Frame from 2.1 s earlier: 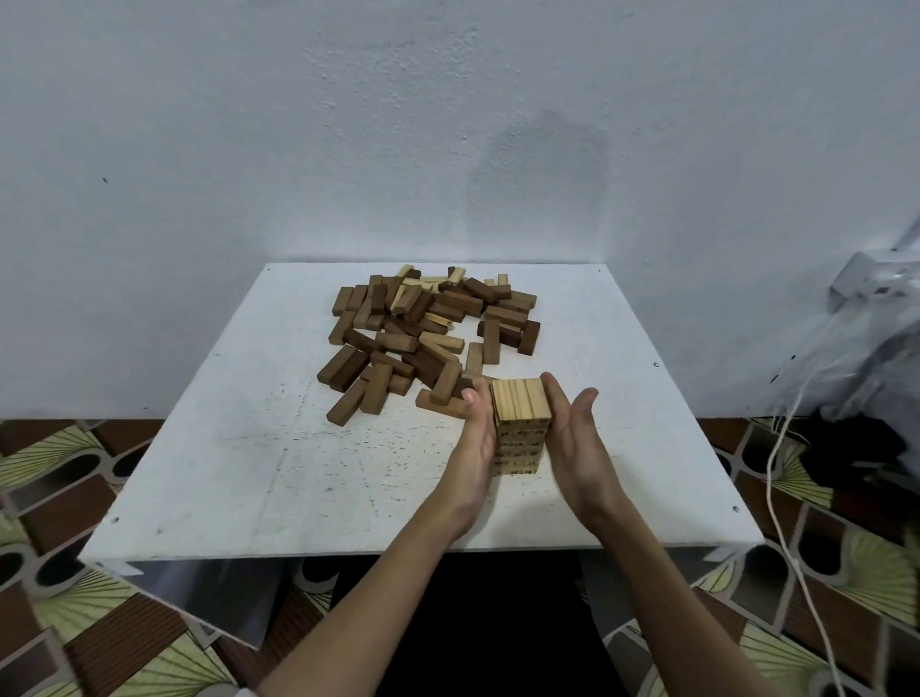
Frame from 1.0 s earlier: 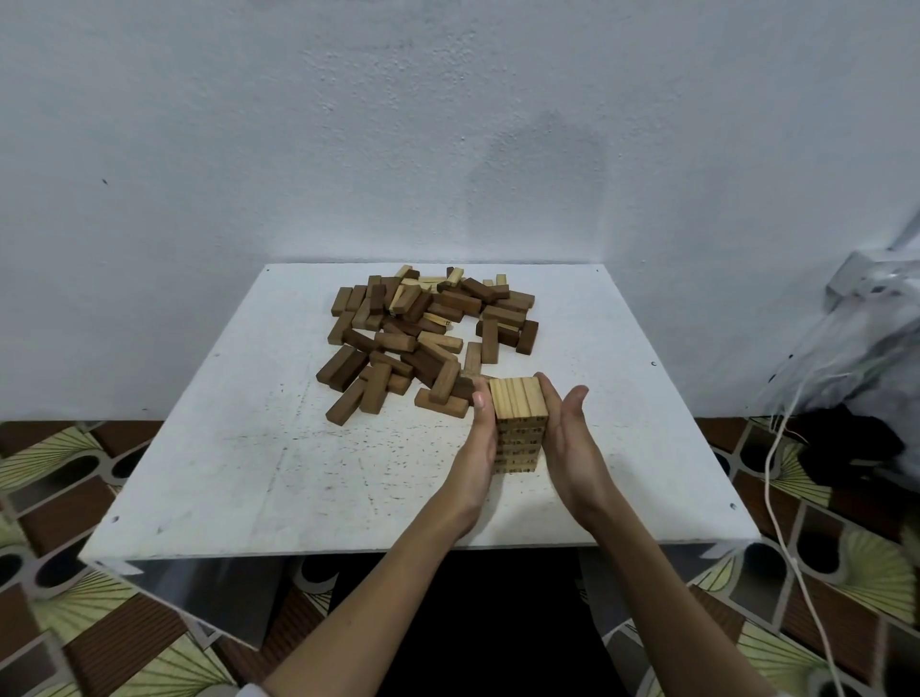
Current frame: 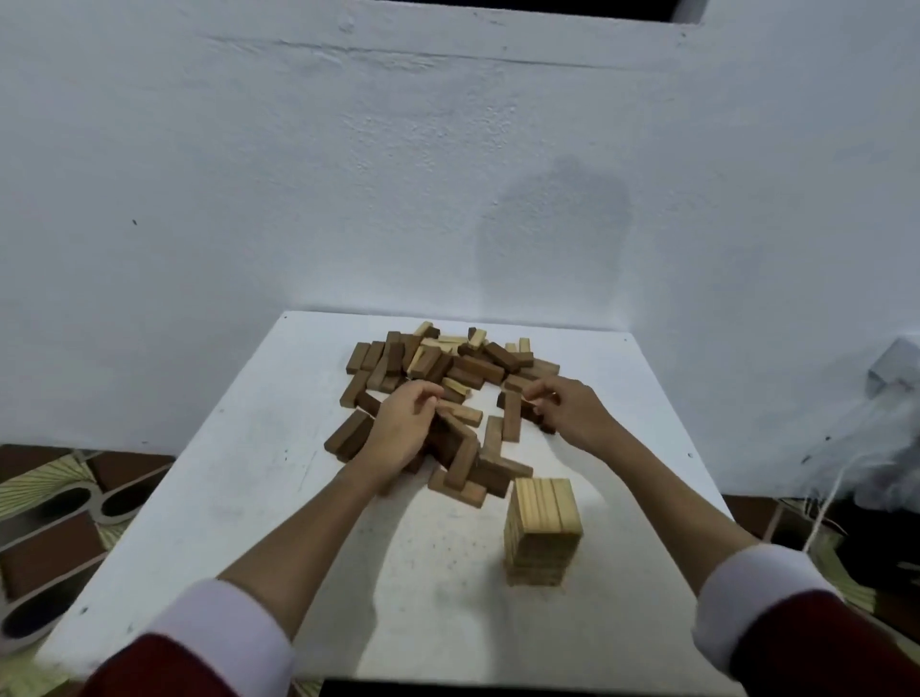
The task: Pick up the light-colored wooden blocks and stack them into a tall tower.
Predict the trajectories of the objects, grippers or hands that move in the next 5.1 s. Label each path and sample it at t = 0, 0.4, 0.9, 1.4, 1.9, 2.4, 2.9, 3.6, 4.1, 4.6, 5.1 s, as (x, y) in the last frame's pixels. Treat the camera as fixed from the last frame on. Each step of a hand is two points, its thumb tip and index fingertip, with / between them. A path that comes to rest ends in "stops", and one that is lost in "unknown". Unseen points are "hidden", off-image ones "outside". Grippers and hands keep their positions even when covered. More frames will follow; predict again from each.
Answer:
set of three light wooden blocks: hidden hidden hidden hidden (483, 332) (399, 514) (405, 533) (401, 538) (402, 542) stops
left hand: (433, 395)/(444, 388) (450, 380)/(471, 365) (442, 343)/(446, 350) (409, 331)/(409, 335) (483, 319)/(473, 347) (405, 518)/(400, 532) (389, 509)/(396, 465) (383, 522)/(384, 497) (402, 566)/(394, 488) (411, 573)/(395, 486) (409, 573)/(393, 486)
right hand: (543, 398)/(522, 396) (538, 384)/(521, 380) (526, 405)/(516, 384) (527, 383)/(517, 391) (478, 329)/(490, 371) (383, 482)/(395, 490) (424, 511)/(431, 483) (447, 532)/(431, 501) (457, 537)/(442, 506) stops

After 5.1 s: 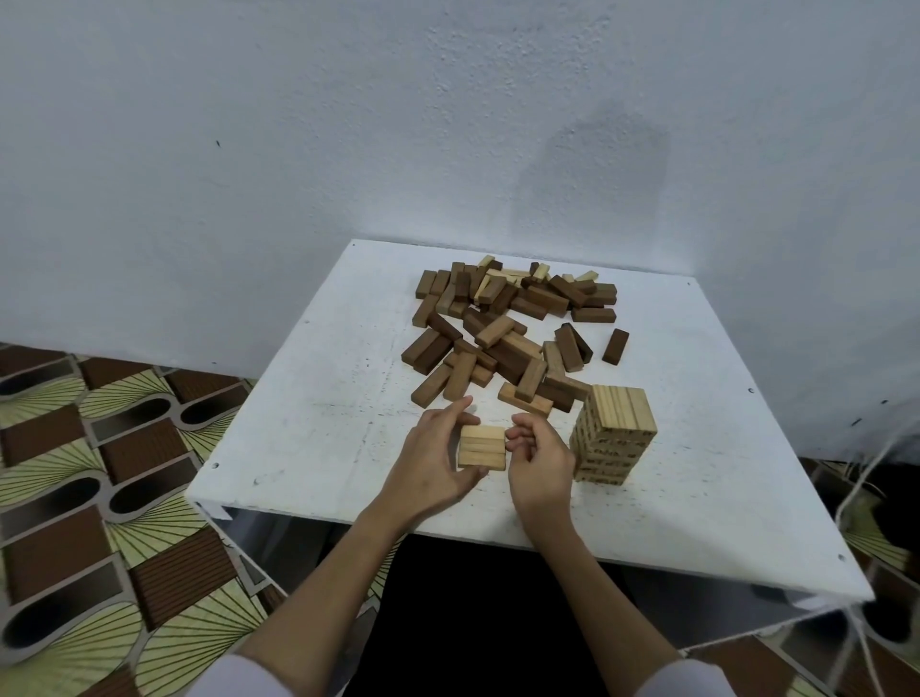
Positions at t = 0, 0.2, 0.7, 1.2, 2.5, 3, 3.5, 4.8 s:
set of three light wooden blocks: (482, 447) (481, 447) (482, 447) (480, 445) (628, 400) stops
left hand: (487, 466)/(471, 393) (489, 465)/(471, 392) (490, 467)/(470, 392) (493, 463)/(467, 390) (642, 426)/(624, 329) (636, 433)/(617, 337) (641, 432)/(613, 338) (591, 393)/(608, 371)
right hand: (525, 442)/(511, 418) (524, 442)/(511, 419) (525, 443)/(511, 419) (520, 436)/(510, 413) (640, 426)/(644, 354) (629, 433)/(634, 354) (628, 431)/(631, 356) (700, 401)/(638, 375)

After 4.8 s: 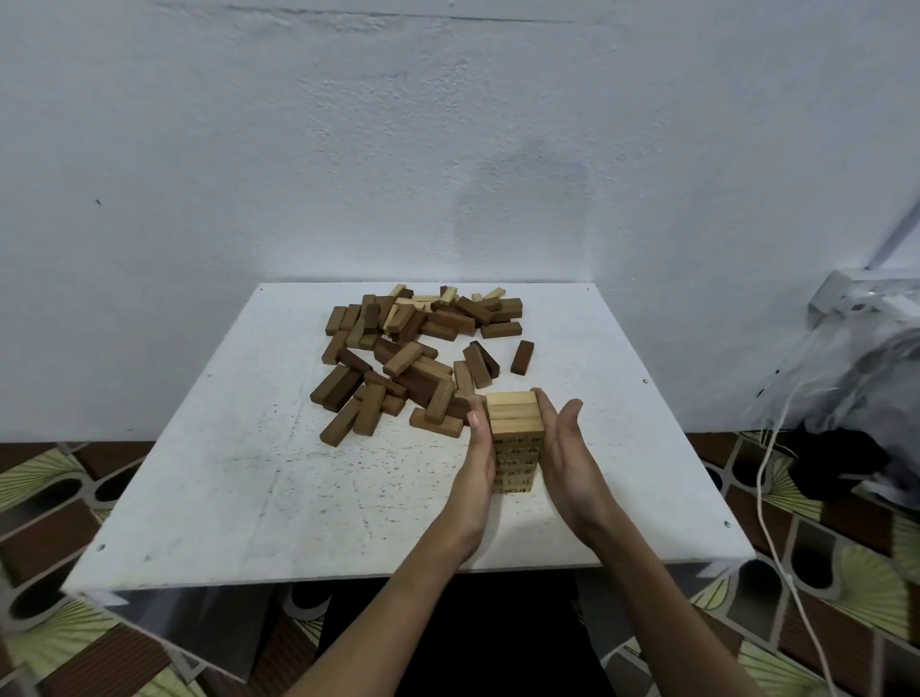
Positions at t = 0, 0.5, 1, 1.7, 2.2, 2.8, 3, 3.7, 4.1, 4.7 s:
set of three light wooden blocks: hidden hidden hidden hidden hidden (398, 309) (396, 310) (388, 315) (369, 263) (353, 389)
left hand: (475, 410)/(492, 385) (478, 408)/(489, 392) (476, 402)/(492, 383) (416, 370)/(435, 357) (374, 325)/(390, 314) (394, 329)/(389, 304) (394, 333)/(389, 304) (378, 332)/(376, 307) (386, 286)/(362, 247) (382, 423)/(358, 369)
right hand: (568, 402)/(527, 384) (576, 394)/(533, 380) (573, 401)/(528, 381) (568, 333)/(532, 336) (446, 307)/(436, 310) (421, 305)/(422, 299) (407, 296)/(417, 296) (412, 311)/(415, 303) (376, 276)/(386, 259) (352, 402)/(377, 383)

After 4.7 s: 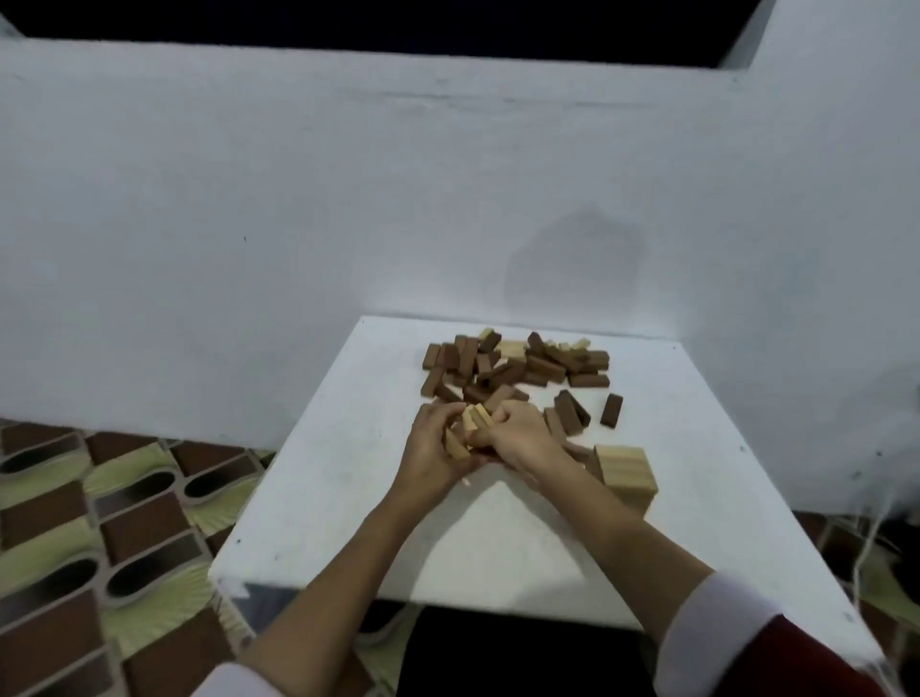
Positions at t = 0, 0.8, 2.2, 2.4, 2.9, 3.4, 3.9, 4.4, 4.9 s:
set of three light wooden blocks: (469, 427) (492, 505) (487, 508) stops
left hand: (493, 462)/(473, 409) (498, 526)/(478, 468) (493, 536)/(477, 451) (492, 535)/(480, 455) (494, 535)/(484, 461) (491, 538)/(484, 461) stops
right hand: (465, 438)/(493, 424) (497, 487)/(509, 480) (499, 533)/(503, 478) (497, 530)/(502, 477) (496, 535)/(507, 468) (498, 533)/(500, 471) (493, 539)/(497, 472) stops

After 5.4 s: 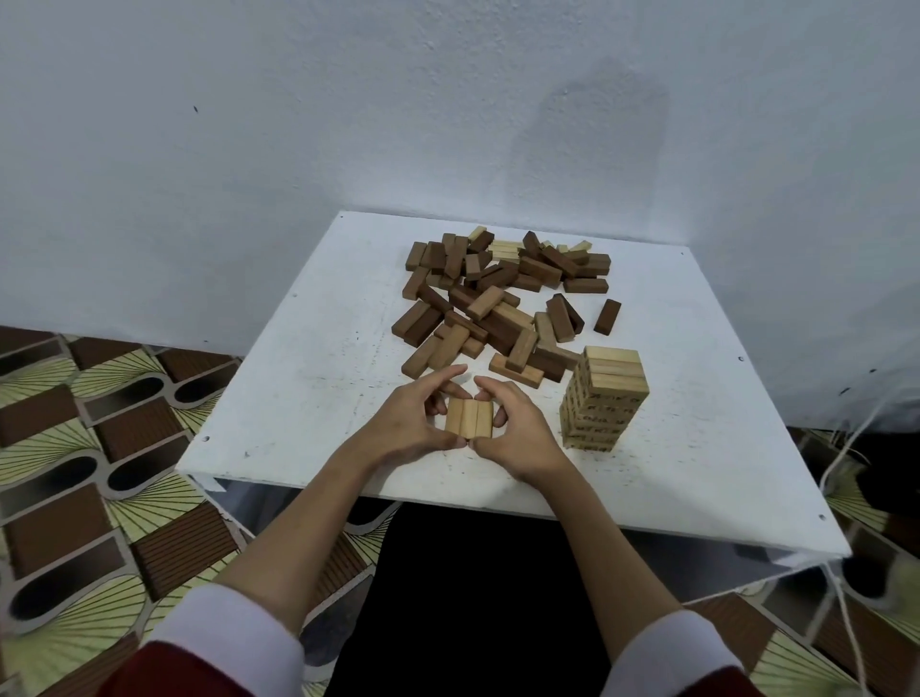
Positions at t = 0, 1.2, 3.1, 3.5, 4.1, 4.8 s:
set of three light wooden blocks: (469, 418) (618, 360) stops
left hand: (466, 444)/(468, 367) (620, 385)/(616, 293) unknown
right hand: (471, 438)/(473, 375) (623, 384)/(623, 304) unknown

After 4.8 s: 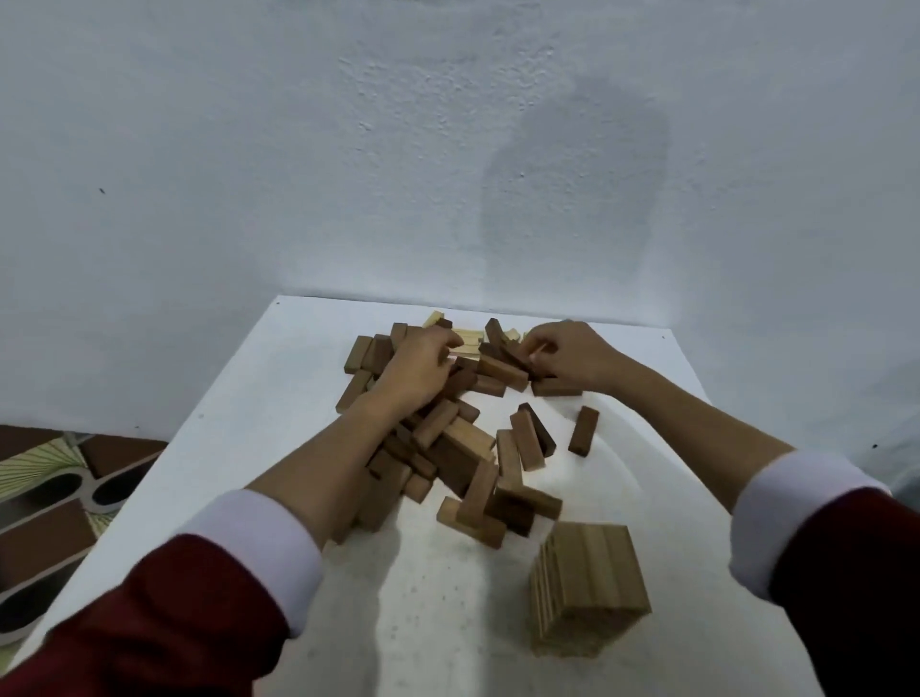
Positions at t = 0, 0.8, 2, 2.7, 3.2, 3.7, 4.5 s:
set of three light wooden blocks: (467, 342) (476, 349) (494, 318) (401, 507) (389, 595) (387, 591) (394, 605)
left hand: (448, 357)/(459, 341) (464, 356)/(470, 340) (507, 340)/(488, 271) (437, 550)/(396, 426) (408, 626)/(394, 514) (395, 633)/(385, 513) (402, 636)/(405, 520)
right hand: (538, 354)/(518, 355) (495, 387)/(494, 368) (518, 337)/(513, 321) (414, 477)/(419, 466) (455, 593)/(440, 549) (444, 612)/(429, 564) (429, 634)/(427, 558)

